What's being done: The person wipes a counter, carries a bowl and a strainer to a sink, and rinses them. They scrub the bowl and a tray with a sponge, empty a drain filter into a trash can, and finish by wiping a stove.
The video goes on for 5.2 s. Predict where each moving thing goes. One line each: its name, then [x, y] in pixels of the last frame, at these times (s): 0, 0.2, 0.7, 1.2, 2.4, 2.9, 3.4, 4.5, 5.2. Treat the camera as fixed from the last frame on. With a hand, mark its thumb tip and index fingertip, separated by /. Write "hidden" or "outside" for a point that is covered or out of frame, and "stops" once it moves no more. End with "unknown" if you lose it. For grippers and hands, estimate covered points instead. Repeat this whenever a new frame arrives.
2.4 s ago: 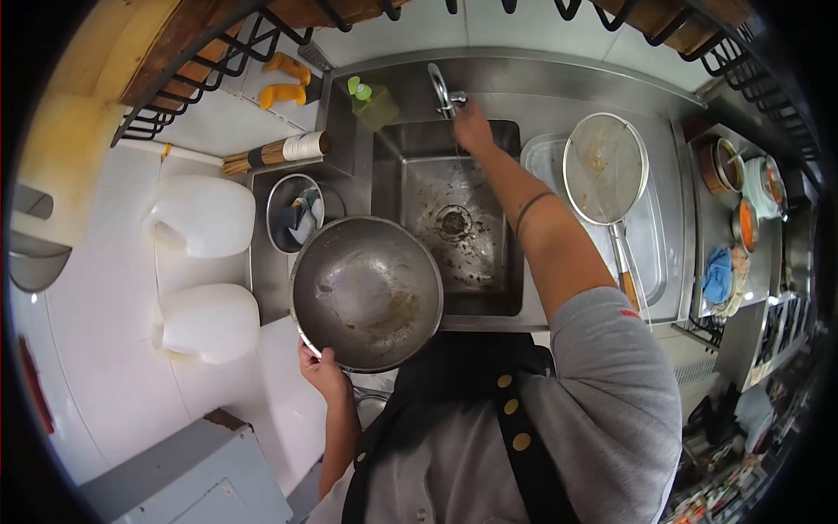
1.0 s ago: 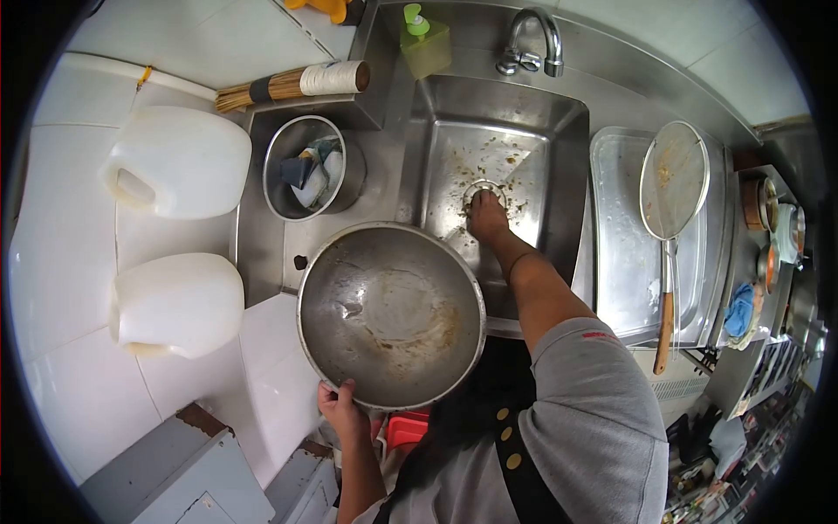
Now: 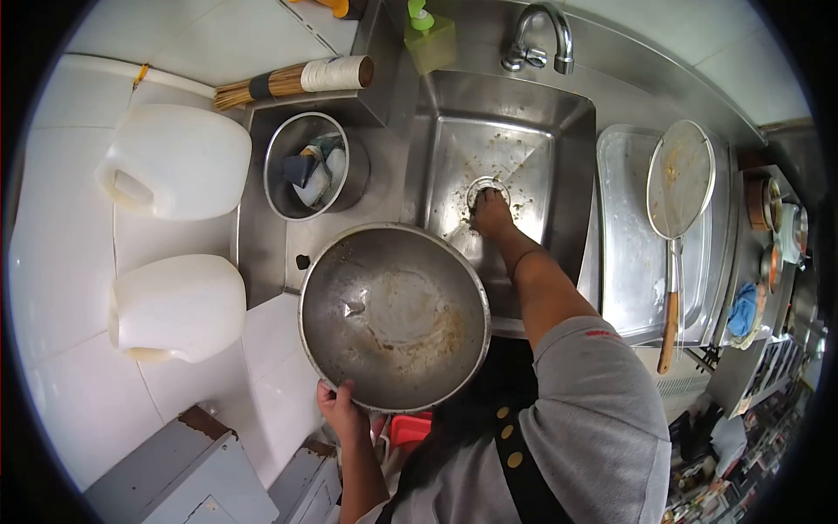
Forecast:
large steel mixing bowl: [394, 317] [394, 317] [394, 318] [394, 318] [394, 316] [400, 324] [377, 256] [469, 324] [440, 292]
small round metal drain filter: [486, 195] [486, 195] [486, 195] [486, 195] [486, 195] [513, 197] [631, 437] hidden [579, 450]
left hand: [349, 383]/[341, 378] [348, 383]/[341, 378] [348, 383]/[341, 380] [346, 383]/[340, 377] [347, 381]/[341, 380] [347, 376]/[343, 360] [322, 301]/[320, 298] [419, 339]/[415, 337] [376, 325]/[378, 323]
right hand: [472, 215]/[484, 200] [475, 214]/[484, 201] [501, 189]/[503, 181] [471, 241]/[465, 235] [497, 192]/[502, 176] [528, 210]/[532, 205] [626, 451]/[628, 440] [547, 450]/[545, 450] [577, 456]/[575, 455]

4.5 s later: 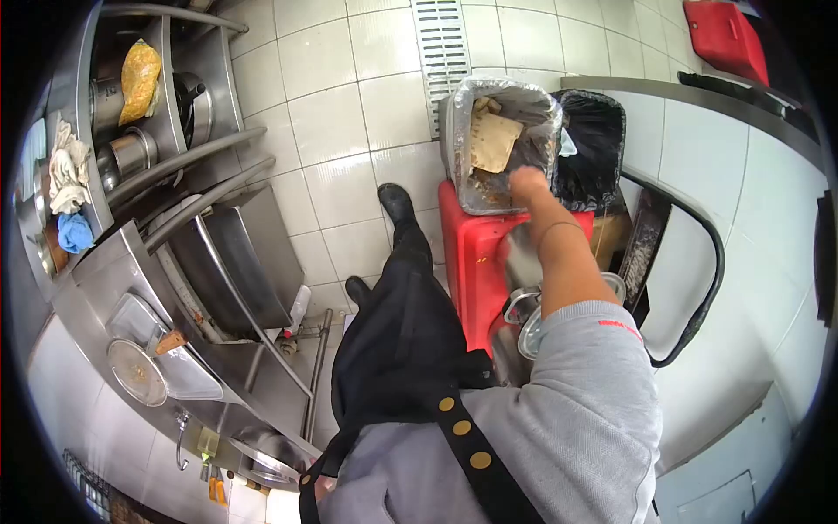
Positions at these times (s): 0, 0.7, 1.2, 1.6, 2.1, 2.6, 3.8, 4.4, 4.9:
large steel mixing bowl: [271, 455] [269, 456] [275, 458] [279, 458] [256, 457] [237, 398] [239, 420] stops
small round metal drain filter: hidden [486, 135] [200, 410] [240, 380] hidden hidden hidden hidden hidden
dark sponge with yellow layer: [274, 470] [274, 470] [274, 470] [274, 470] [274, 470] [274, 470] [284, 498] [309, 457] [313, 457]
chrome gooseneck faucet: [183, 441] [183, 441] [183, 441] [183, 441] [176, 423] [180, 443] stops
left hand: [298, 456]/[300, 454] [304, 464]/[306, 461] [313, 471]/[313, 470] [322, 470]/[317, 467] [293, 467]/[289, 462] [264, 405]/[266, 403] [284, 506]/[279, 508] [313, 468]/[301, 466] [277, 468]/[275, 466]
right hand: [511, 169]/[515, 168] [492, 149]/[496, 145] [214, 419]/[214, 410] [238, 379]/[237, 372] [172, 407]/[180, 400] [194, 424]/[194, 425] [274, 474]/[276, 472] [275, 468]/[271, 465] [234, 480]/[227, 476]

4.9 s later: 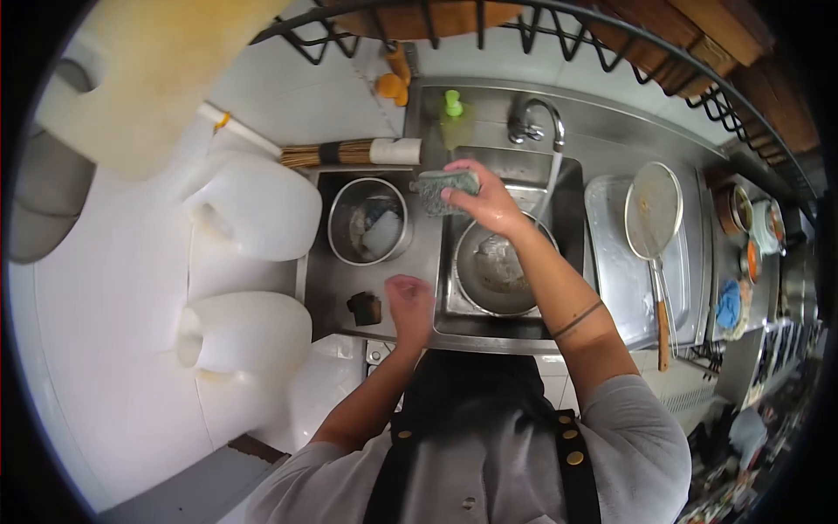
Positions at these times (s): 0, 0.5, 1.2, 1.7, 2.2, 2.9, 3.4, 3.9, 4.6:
large steel mixing bowl: [501, 266] [501, 266] [501, 266] [501, 266] [501, 266] [508, 240] [534, 236] stops
small cylindrical steel pot: [368, 221] [405, 246] [497, 196] [471, 232] [375, 247] stops
grey-green scouring sponge: [446, 190] [463, 222] [538, 212] [491, 253] [532, 244] [534, 277] [490, 239] [513, 224] [514, 175]
left hand: [416, 287]/[418, 283] [373, 254]/[371, 263] [485, 226]/[486, 238] [430, 235]/[425, 241] [362, 289]/[359, 297] [497, 254]/[495, 248] [484, 267]/[478, 257] [490, 265]/[492, 248] [490, 257]/[493, 254]
right hand: [445, 191]/[446, 169] [456, 233]/[465, 209] [533, 222]/[553, 191] [502, 272]/[497, 244] [532, 252]/[539, 238] [535, 291]/[538, 270] [502, 247]/[499, 230] [518, 237]/[505, 215] [505, 196]/[509, 171]

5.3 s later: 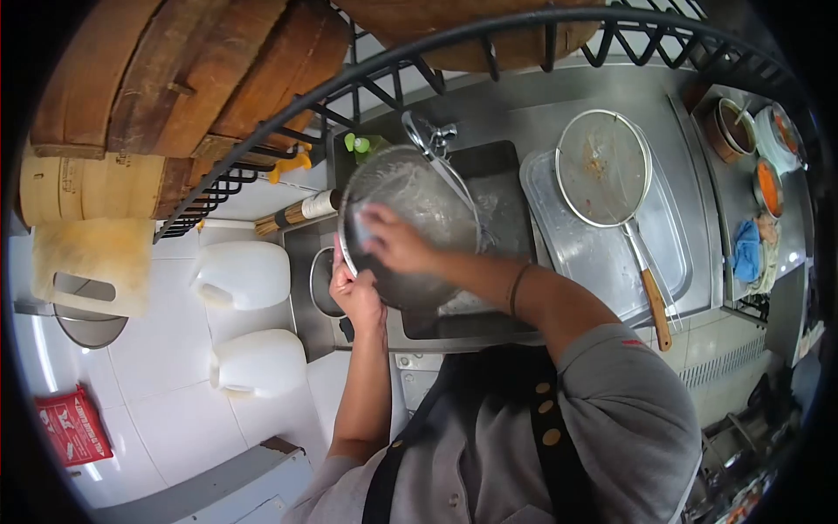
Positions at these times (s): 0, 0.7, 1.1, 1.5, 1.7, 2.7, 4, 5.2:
large steel mixing bowl: [410, 228] [400, 254] [405, 273] [384, 291] [361, 293] [370, 293] [381, 288] [419, 315]
grey-green scouring sponge: [365, 228] [414, 219] [383, 241] [354, 260] [381, 317] [365, 337] [387, 334] [375, 286]
left hand: [370, 277]/[359, 284] [357, 298]/[344, 299] [364, 319]/[353, 319] [351, 342]/[331, 315] [331, 345]/[317, 329] [340, 324]/[333, 333] [326, 303]/[321, 301] [344, 311]/[362, 315]
right hand: [371, 241]/[361, 219] [423, 250]/[405, 238] [395, 273]/[377, 255] [363, 288]/[354, 265] [401, 328]/[383, 323] [361, 342]/[354, 318] [400, 357]/[376, 324] [362, 306]/[379, 282]

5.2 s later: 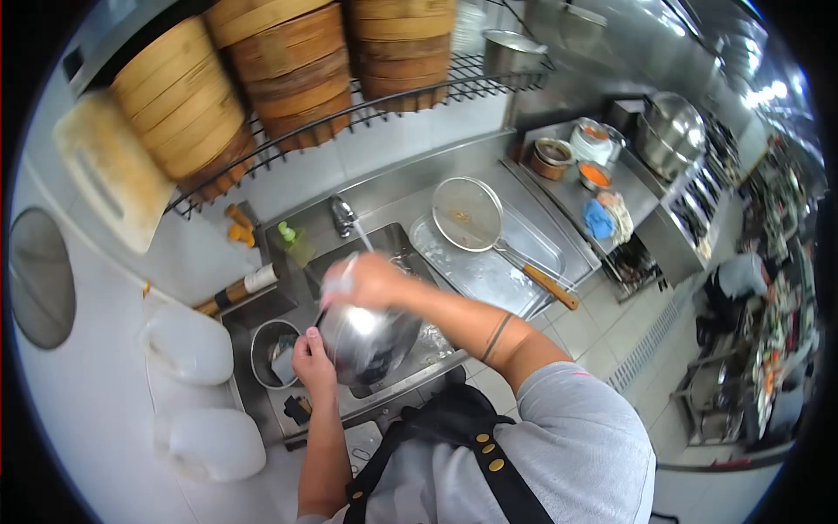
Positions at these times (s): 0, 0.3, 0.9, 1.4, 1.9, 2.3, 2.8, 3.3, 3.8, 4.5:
large steel mixing bowl: [371, 327] [364, 331] [363, 325] [363, 333] [373, 323] [348, 310] [347, 306] [349, 324] [356, 318] [372, 277]
grey-green scouring sponge: [340, 280] [361, 263] [380, 252] [348, 266] [333, 304] [337, 333] [365, 234] [325, 317] [311, 309] [421, 224]
left hand: [308, 331]/[321, 341] [307, 325]/[319, 340] [302, 340]/[312, 359] [301, 331]/[313, 347] [333, 320]/[334, 333] [294, 318]/[322, 324] [291, 325]/[319, 332] [307, 330]/[324, 350] [302, 325]/[311, 340] [324, 316]/[325, 340]
right hand: [334, 295]/[340, 284] [340, 275]/[350, 278] [364, 257]/[362, 266] [335, 281]/[341, 272] [331, 305]/[333, 286] [333, 322]/[320, 297] [357, 235]/[360, 232] [330, 314]/[315, 305] [318, 306]/[310, 287] [414, 219]/[415, 216]

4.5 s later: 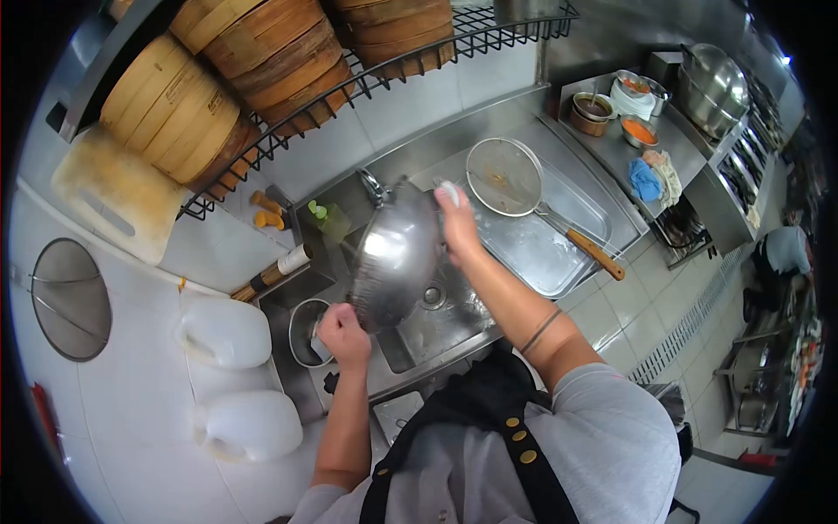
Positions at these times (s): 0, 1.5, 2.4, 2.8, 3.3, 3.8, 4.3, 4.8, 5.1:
large steel mixing bowl: [397, 255] [397, 269] [410, 268] [405, 277] [421, 274] [418, 279] [410, 277] [418, 283] [428, 275]
grey-green scouring sponge: [449, 194] [412, 265] [372, 254] [392, 238] [370, 279] [391, 244] [408, 232] [436, 236] [376, 279]
left hand: [345, 301]/[350, 323] [367, 315]/[336, 295] [376, 287]/[365, 271] [377, 320]/[368, 318] [385, 303]/[381, 304] [378, 306]/[372, 307] [367, 322]/[355, 328] [382, 328]/[377, 334] [390, 296]/[383, 296]
right hand: [439, 189]/[443, 185] [414, 276]/[406, 268] [375, 257]/[364, 241] [388, 245]/[380, 235] [372, 268]/[369, 266] [371, 232]/[371, 231] [388, 215]/[388, 214] [417, 215]/[419, 216] [374, 269]/[370, 265]

